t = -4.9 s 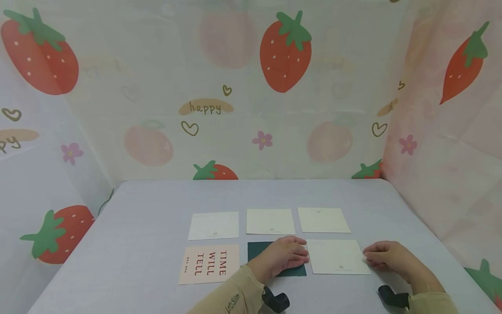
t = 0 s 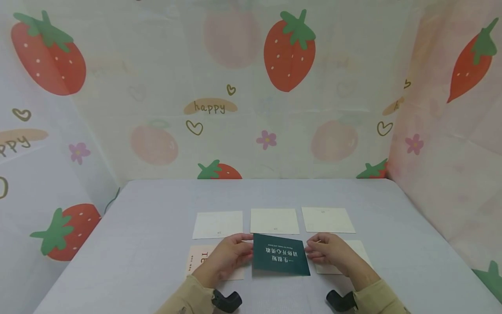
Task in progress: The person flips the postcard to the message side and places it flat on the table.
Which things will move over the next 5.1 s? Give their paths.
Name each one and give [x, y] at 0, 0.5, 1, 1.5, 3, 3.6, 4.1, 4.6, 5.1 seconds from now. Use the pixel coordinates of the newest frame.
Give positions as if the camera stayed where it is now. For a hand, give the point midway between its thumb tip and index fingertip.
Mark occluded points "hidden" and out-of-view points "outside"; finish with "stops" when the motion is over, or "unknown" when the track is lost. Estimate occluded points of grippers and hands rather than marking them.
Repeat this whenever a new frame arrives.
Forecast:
dark green postcard with white back: [280, 255] [280, 255] [279, 252] [280, 247] [281, 238] stops

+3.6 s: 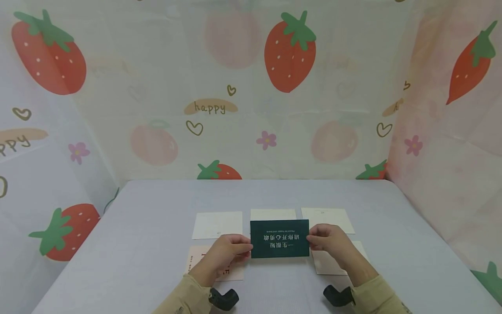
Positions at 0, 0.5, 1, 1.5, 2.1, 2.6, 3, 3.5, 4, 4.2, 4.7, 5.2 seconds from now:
dark green postcard with white back: [280, 239] [280, 238] [280, 239] [280, 240] [279, 245] [280, 247] [280, 247] [279, 247] [279, 248] [279, 248] [280, 250] [280, 254]
right hand: [300, 231] [301, 231] [301, 233] [299, 234] [299, 234] [298, 236] [298, 234] [298, 237] [299, 238] [299, 239] [300, 241] [300, 243]

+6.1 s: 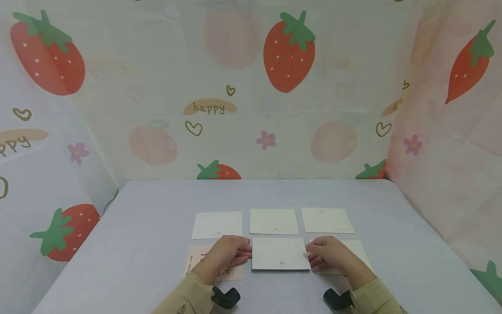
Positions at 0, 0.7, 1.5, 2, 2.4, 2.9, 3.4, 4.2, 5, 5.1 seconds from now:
left hand: [247, 237] [246, 236] [245, 236] [237, 233] [229, 233] [218, 236] [199, 239] [182, 240] stops
right hand: [299, 243] [299, 245] [300, 241] [293, 235] [281, 231] [266, 231] [251, 238] [244, 246] stops

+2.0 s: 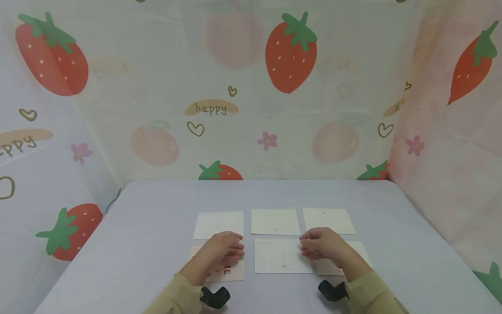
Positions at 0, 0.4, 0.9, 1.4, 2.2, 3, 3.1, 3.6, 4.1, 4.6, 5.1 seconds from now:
left hand: [239, 233] [231, 233] [219, 236] [201, 239] [184, 240] [186, 243] [186, 243] [188, 243] [190, 243] stops
right hand: [294, 235] [282, 231] [268, 231] [252, 238] [245, 246] stops

